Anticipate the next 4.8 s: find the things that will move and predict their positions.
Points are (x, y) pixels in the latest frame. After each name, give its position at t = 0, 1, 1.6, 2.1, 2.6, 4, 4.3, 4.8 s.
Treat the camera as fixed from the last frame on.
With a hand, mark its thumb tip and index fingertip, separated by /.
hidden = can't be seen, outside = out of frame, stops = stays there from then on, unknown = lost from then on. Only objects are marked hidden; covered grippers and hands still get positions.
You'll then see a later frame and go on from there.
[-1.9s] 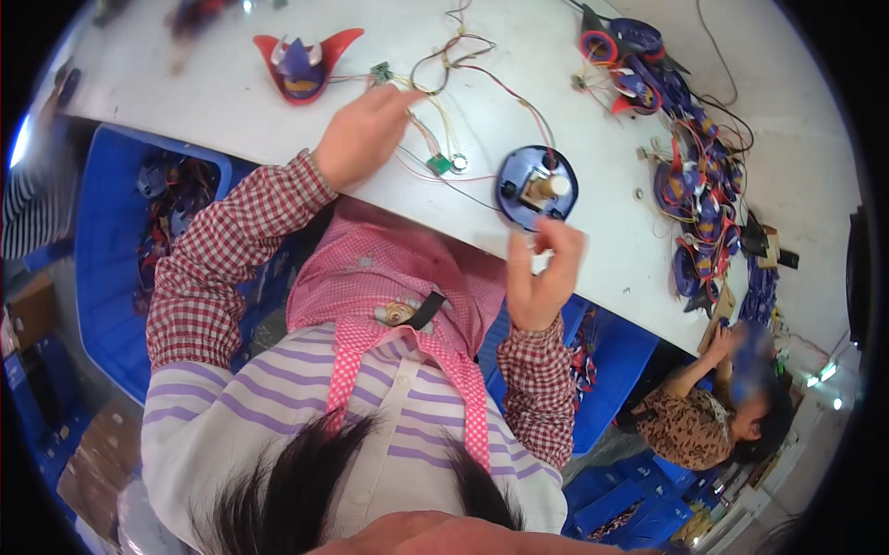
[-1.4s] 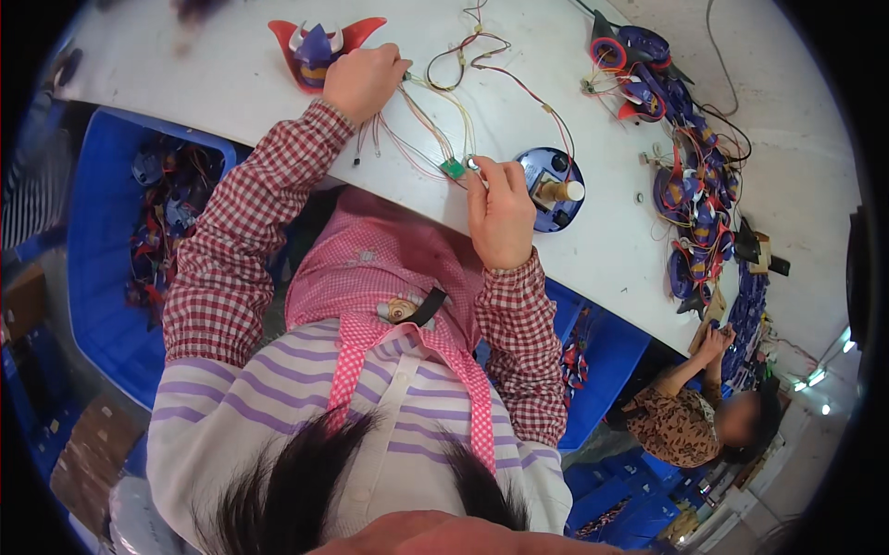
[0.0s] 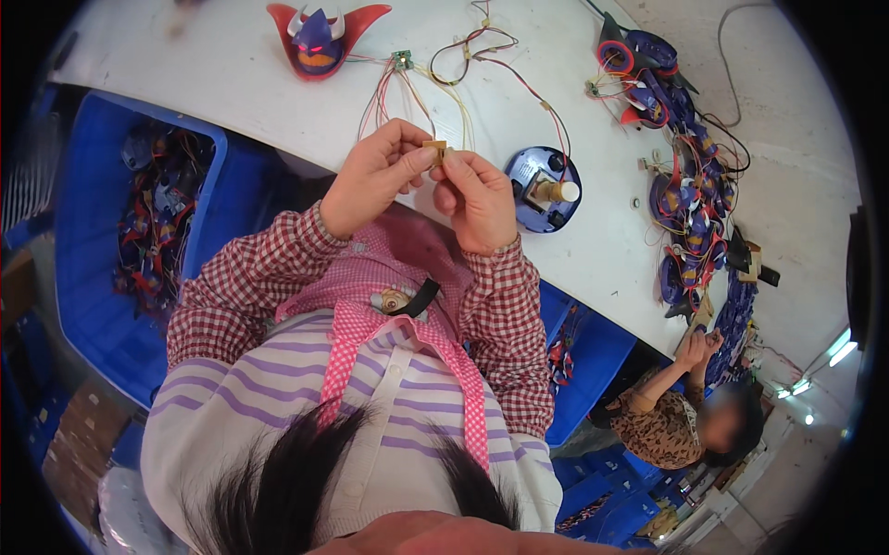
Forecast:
small wired circuit board: (435, 151) (412, 177) (412, 176) (412, 176) (411, 175) (401, 178) stops
left hand: (428, 158)/(431, 152) (401, 62)/(404, 45) (393, 68)/(388, 63) (395, 67)/(391, 62) (393, 66)/(395, 46) (392, 172)/(391, 177) (398, 179)/(394, 185) (395, 177)/(397, 182)
right hand: (455, 158)/(439, 156) (419, 182)/(422, 169) unknown

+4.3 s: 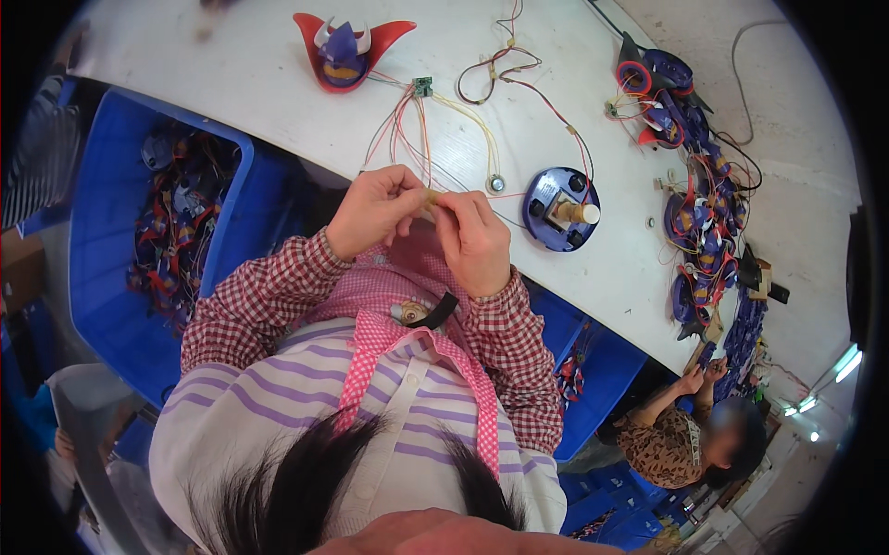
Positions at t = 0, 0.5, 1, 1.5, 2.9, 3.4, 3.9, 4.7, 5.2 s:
purple horned toy head with red cape: (343, 53) (343, 53) (343, 53) (343, 53) (343, 53) (350, 47) (515, 147) (238, 57) outside
round purple toy base: (561, 210) (561, 210) (561, 210) (561, 210) (561, 210) (561, 210) (549, 218) (291, 60) (162, 5)
wired test probe with white cap: (574, 212) (574, 212) (574, 212) (574, 212) (629, 196) stops
small wired circuit board: (431, 198) (428, 199) (432, 196) (429, 195) (446, 198) (446, 198) (375, 194) (263, 195) (233, 101)
left hand: (422, 195)/(418, 200) (419, 193)/(421, 198) (421, 190)/(422, 196) (422, 190)/(421, 193) (370, 126)/(330, 68) (366, 77)/(319, 36) (499, 187)/(509, 126) (249, 100)/(220, 33) outside
right hand: (443, 214)/(440, 199) (441, 212)/(440, 200) (440, 209)/(441, 199) (457, 216)/(462, 205) (628, 188)/(642, 189) (419, 96)/(421, 74) (559, 188)/(563, 177) (451, 134)/(467, 87) (389, 139)/(415, 114)

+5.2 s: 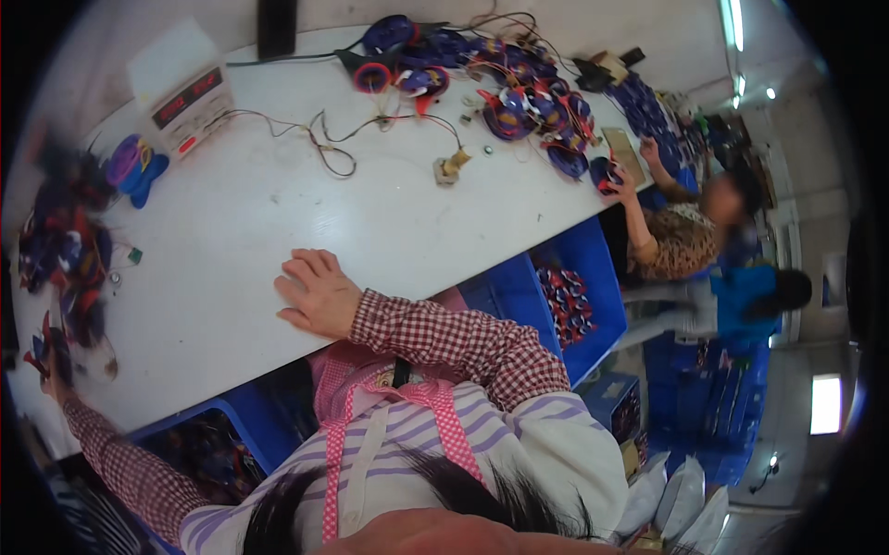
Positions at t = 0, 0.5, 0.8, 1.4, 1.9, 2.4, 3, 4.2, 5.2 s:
purple horned toy head with red cape: (53, 355) (79, 302) (76, 319) stops
round purple toy base: (58, 364) (52, 311) (49, 331) stops
small wired circuit board: (181, 398) (117, 365) stops
purple horned toy head with red cape: (369, 74) (369, 74) (369, 74) (369, 74) (362, 78) (415, 17) (565, 1) (436, 337) (336, 366)
round purple toy base: (389, 33) (389, 33) (389, 33) (400, 32) (341, 2) outside hidden hidden (685, 225)
left hand: (55, 290)/(39, 283) (81, 297)/(72, 293) (313, 93)/(308, 89) (402, 41)/(384, 26) (342, 12)/(327, 6) outside outside unknown
right hand: (285, 308)/(280, 278) (293, 321)/(286, 296) (433, 221)/(439, 184) (434, 55)/(434, 51) (375, 57)/(377, 53) outside outside (421, 228)/(392, 228) (294, 323)/(253, 292)

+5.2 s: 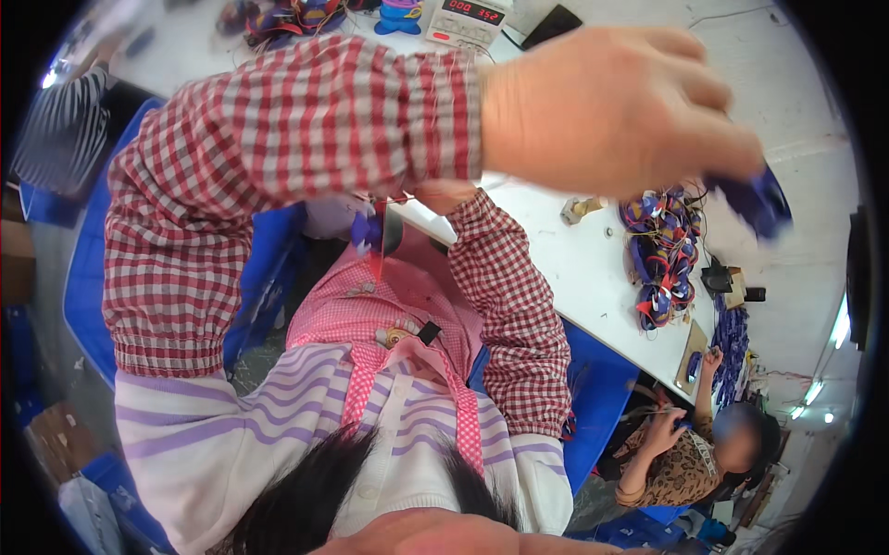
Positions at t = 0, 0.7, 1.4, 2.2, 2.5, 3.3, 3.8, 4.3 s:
wired test probe with white cap: (579, 210) (579, 210) (579, 210) (579, 210) (580, 208) (569, 193) (558, 186) (558, 186)
purple horned toy head with red cape: (375, 230) (483, 196) (468, 187) (500, 194) (501, 202) (505, 196) (498, 201) (481, 216)
round purple toy base: (753, 197) (364, 42) (375, 117) (381, 111) (381, 111) (381, 111) (383, 111) (470, 151)
left hand: (693, 146)/(726, 157) (333, 62)/(346, 44) (344, 143)/(364, 124) (483, 212)/(471, 161) (486, 223)/(480, 174) (473, 188)/(474, 151) (384, 137)/(365, 96) (448, 176)/(457, 145)
right hand: (390, 169)/(388, 131) (497, 148)/(479, 133) (509, 158)/(513, 136) (586, 214)/(611, 205) (574, 202)/(579, 202) (555, 185)/(565, 184) (547, 208)/(536, 206) (519, 227)/(504, 226)

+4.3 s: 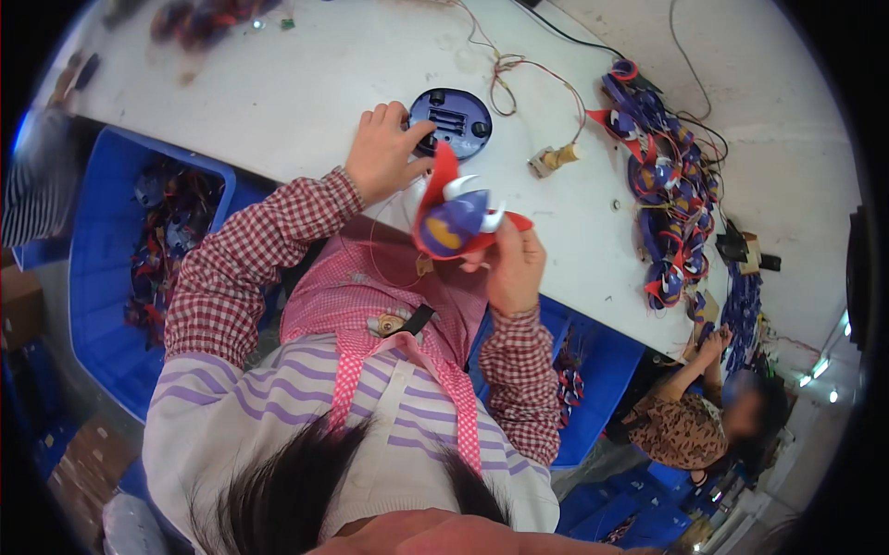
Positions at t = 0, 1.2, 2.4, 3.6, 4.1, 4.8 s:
wired test probe with white cap: (553, 160) (553, 160) (553, 178) (479, 203) (480, 192) (498, 184)
purple horned toy head with red cape: (458, 219) (348, 92) stops
round purple toy base: (449, 125) (500, 136) (460, 191) (475, 191) (468, 192) (487, 185)
left hand: (426, 157)/(433, 120) (467, 117)/(456, 99) (475, 153)/(493, 145) (460, 157)/(448, 153) (452, 156)/(444, 150) (396, 242)/(401, 255)
right hand: (507, 220)/(490, 217) (562, 163)/(594, 154) (575, 165)/(564, 165) (471, 208)/(483, 192) (473, 193)/(484, 185) (417, 275)/(415, 254)

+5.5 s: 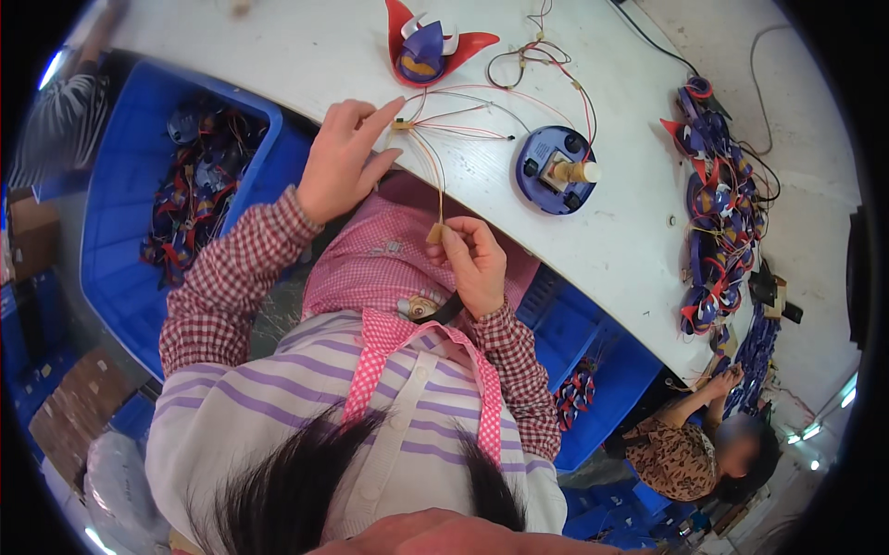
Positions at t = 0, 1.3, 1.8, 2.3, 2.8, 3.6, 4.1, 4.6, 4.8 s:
small wired circuit board: (436, 233) (455, 182) stops
left hand: (397, 148)/(399, 129) (392, 104)/(402, 86) (358, 184)/(350, 164) (397, 183)/(409, 173) (421, 147)/(429, 131) (419, 158)/(429, 140) (418, 141)/(427, 128) (408, 134)/(417, 121) (401, 139)/(410, 125)
right hand: (446, 237)/(442, 226) (464, 182)/(469, 170) (467, 182)/(470, 169) (461, 181)/(470, 164) outside/(654, 17) outside/(652, 7) (642, 92)/(662, 86) (595, 202)/(615, 191) (590, 209)/(609, 196)

